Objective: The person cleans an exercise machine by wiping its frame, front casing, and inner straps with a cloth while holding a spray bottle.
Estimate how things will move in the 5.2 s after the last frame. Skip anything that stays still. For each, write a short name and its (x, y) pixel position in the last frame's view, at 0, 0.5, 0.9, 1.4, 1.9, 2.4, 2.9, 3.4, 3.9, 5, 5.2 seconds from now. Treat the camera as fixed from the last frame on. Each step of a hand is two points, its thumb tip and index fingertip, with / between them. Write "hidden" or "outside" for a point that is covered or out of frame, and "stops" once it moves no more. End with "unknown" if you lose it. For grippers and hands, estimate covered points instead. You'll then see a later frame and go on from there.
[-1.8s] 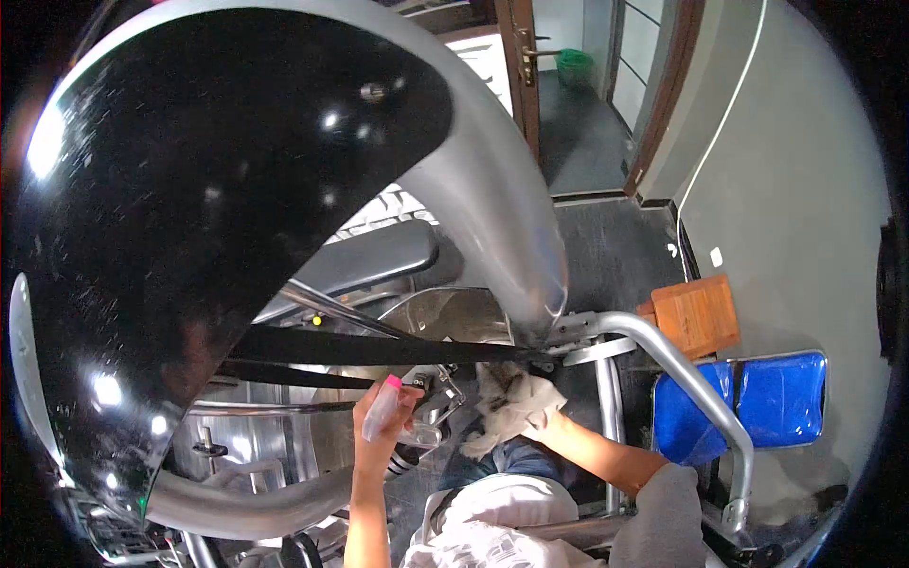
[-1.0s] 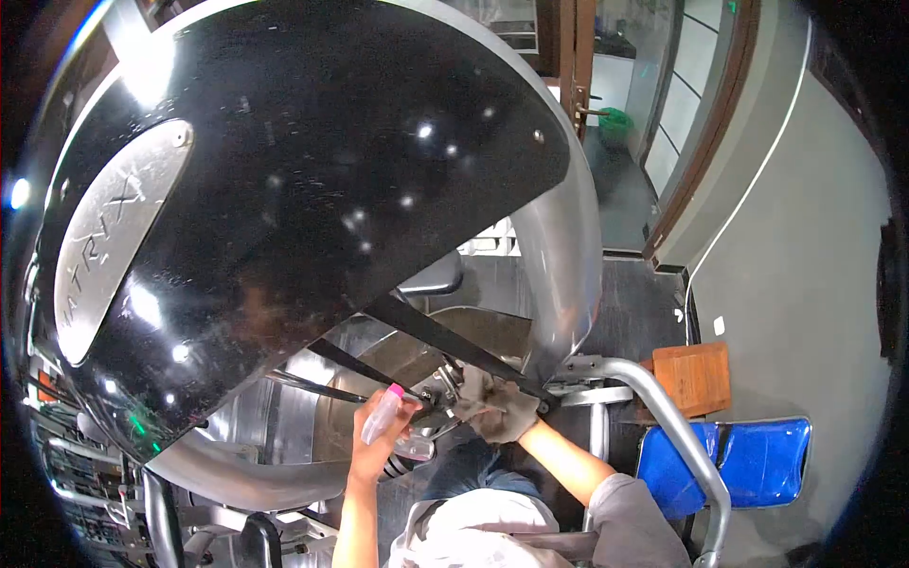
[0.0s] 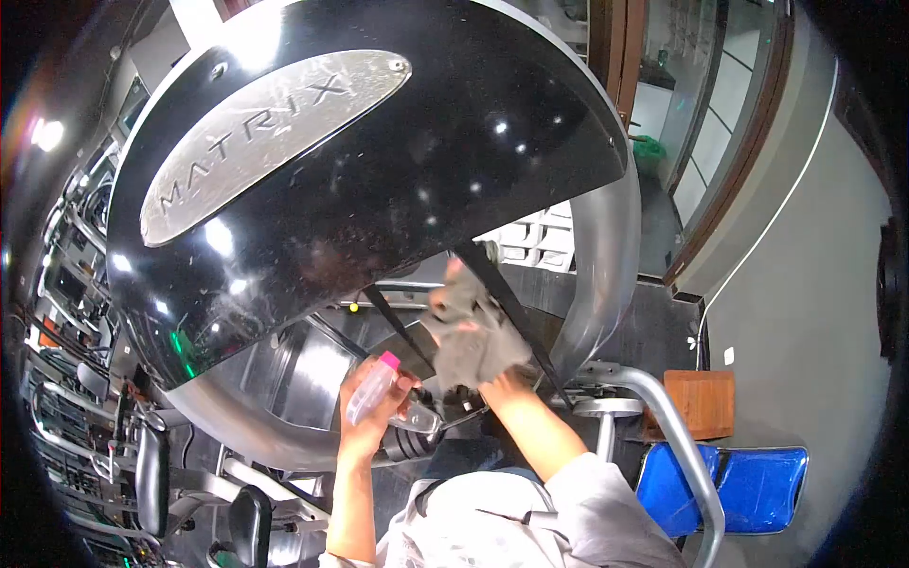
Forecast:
clear spray bottle with pink nozzle: (389, 402) (357, 395) (344, 381) (345, 352) (310, 385) (307, 385) (297, 382) (319, 385) (316, 384) (337, 384) (354, 387)
gray cleaning cloth: (472, 334) (488, 343) (476, 382) (464, 398) (392, 286) (386, 283) (356, 270) (376, 280) (352, 291) (402, 303) (442, 345)
left hand: (408, 377)/(397, 377) (376, 368)/(374, 370) (370, 363)/(370, 355) (375, 329)/(372, 332) (310, 354)/(321, 345) (284, 357)/(317, 344) (264, 350)/(303, 342) (293, 356)/(323, 344) (289, 355)/(320, 343) (347, 356)/(356, 355) (372, 362)/(376, 365)
right hand: (479, 275)/(473, 285) (507, 298)/(502, 287) (505, 346)/(484, 333) (490, 390)/(507, 350) (403, 296)/(401, 266) (395, 283)/(393, 252) (337, 294)/(333, 280) (384, 264)/(364, 244) (355, 309)/(338, 293) (419, 308)/(406, 286) (453, 338)/(465, 316)

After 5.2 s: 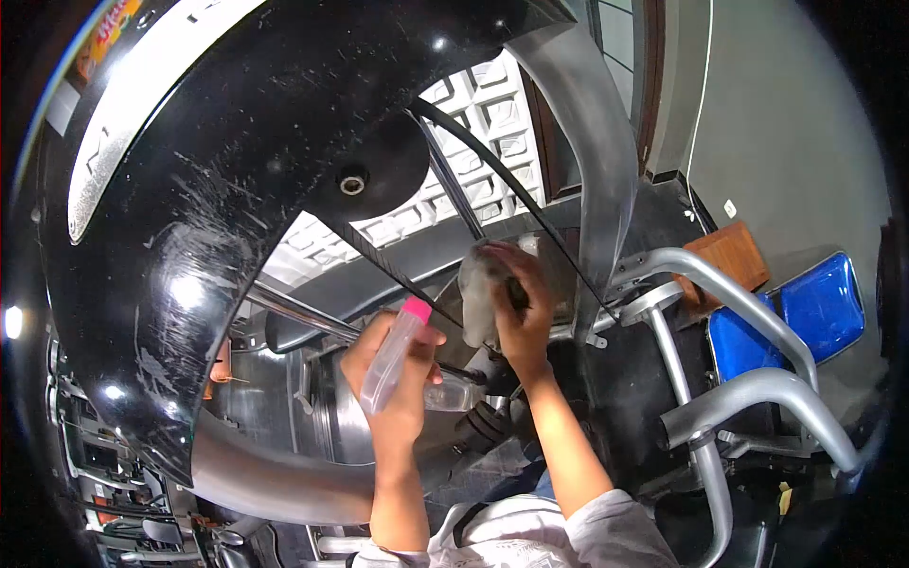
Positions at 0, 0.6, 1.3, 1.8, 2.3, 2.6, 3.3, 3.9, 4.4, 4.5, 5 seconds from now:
clear spray bottle with pink nozzle: (415, 372) (461, 314) (435, 333) (436, 350) (442, 352) (439, 348) (443, 355) (458, 356) (468, 359) stops
gray cleaning cloth: (483, 288) (536, 332) (445, 204) (466, 213) (486, 267) (451, 218) (452, 218) (503, 294) (486, 268) (493, 277) (496, 288)
left hand: (422, 330)/(427, 333) (451, 252)/(460, 257) (431, 292)/(438, 293) (431, 313)/(441, 312) (440, 316)/(447, 315) (439, 314)/(444, 318) (446, 321)/(450, 326) (463, 323)/(467, 331) (473, 331)/(477, 333) stops
right hand: (490, 275)/(491, 244) (555, 313)/(557, 294) (441, 202)/(440, 164) (461, 162)/(458, 165) (490, 234)/(487, 242) (463, 204)/(460, 184) (451, 218)/(455, 187) (497, 285)/(505, 271) (481, 231)/(479, 228) (487, 242)/(487, 242) (496, 251)/(499, 251)

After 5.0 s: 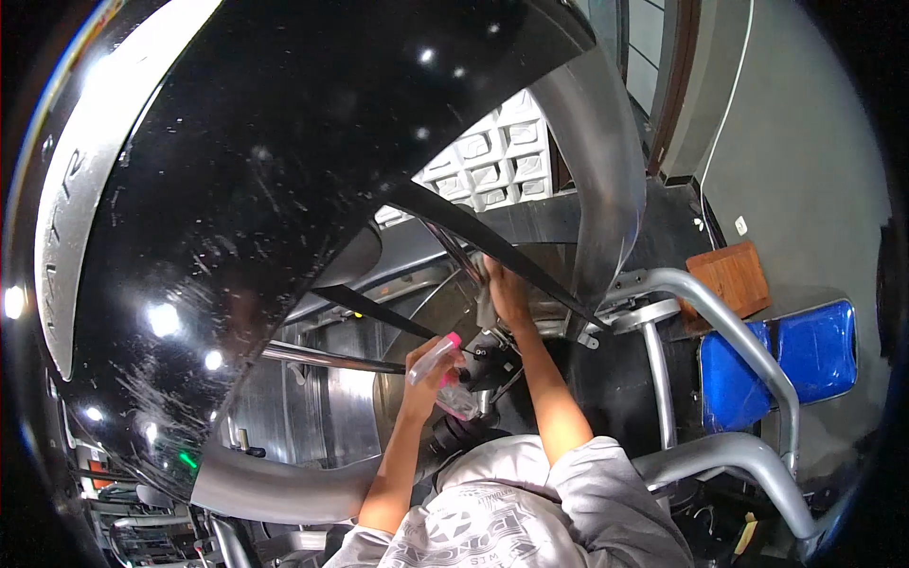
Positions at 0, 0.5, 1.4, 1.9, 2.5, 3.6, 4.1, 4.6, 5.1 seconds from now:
clear spray bottle with pink nozzle: (447, 379) (446, 379) (454, 381) (457, 382) (453, 379) (410, 388) (377, 403) (373, 387) (359, 401)
gray cleaning cloth: (483, 298) (489, 307) (500, 319) (493, 303) (499, 325) (453, 310) (425, 320) (411, 323) (415, 319)
left hand: (451, 351)/(457, 355) (443, 345)/(450, 350) (458, 353)/(463, 360) (461, 356)/(465, 363) (459, 355)/(461, 361) (414, 365)/(418, 368) (374, 368)/(378, 372) (370, 354)/(359, 359) (349, 352)/(355, 357)
right hand: (486, 261)/(490, 258) (480, 302)/(497, 285) (493, 315)/(506, 299) (489, 280)/(489, 266) (502, 309)/(508, 309) (458, 296)/(457, 284) (378, 314)/(378, 285) (372, 338)/(394, 306) (390, 313)/(393, 284)

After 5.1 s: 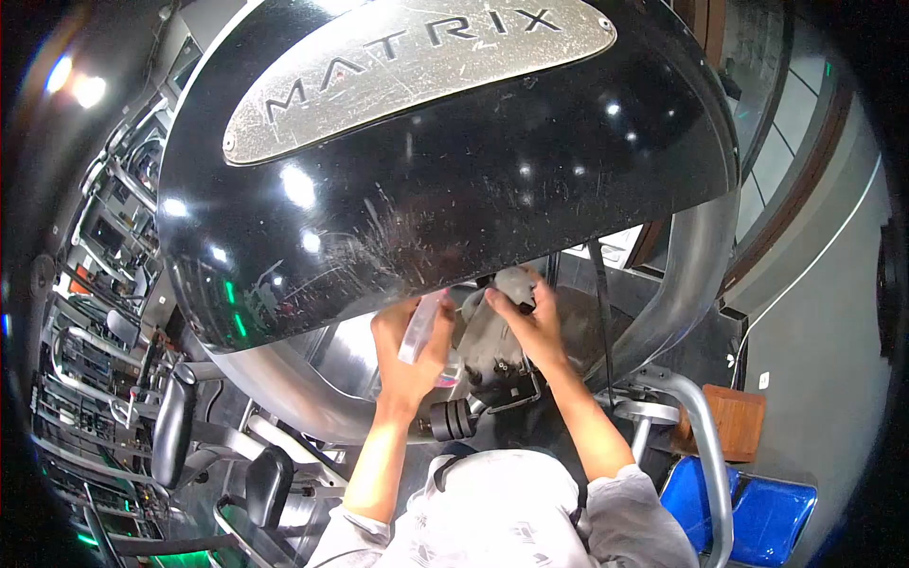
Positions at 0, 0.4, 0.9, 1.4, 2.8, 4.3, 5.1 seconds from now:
clear spray bottle with pink nozzle: (432, 344) (437, 343) (437, 353) (440, 354) (462, 365) (466, 380) (463, 378)
gray cleaning cloth: (500, 305) (479, 293) (470, 286) (470, 257) (491, 347) (498, 375) (485, 373)
left hand: (451, 301)/(447, 308) (453, 296)/(445, 280) (438, 310)/(455, 284) (432, 301)/(457, 289) (463, 318)/(479, 319) (471, 338)/(477, 336) (470, 339)/(472, 335)
right hand: (485, 290)/(496, 269) (474, 255)/(485, 242) (471, 293)/(473, 262) (477, 265)/(479, 234) (491, 338)/(496, 320) (497, 363)/(498, 351) (503, 366)/(502, 356)

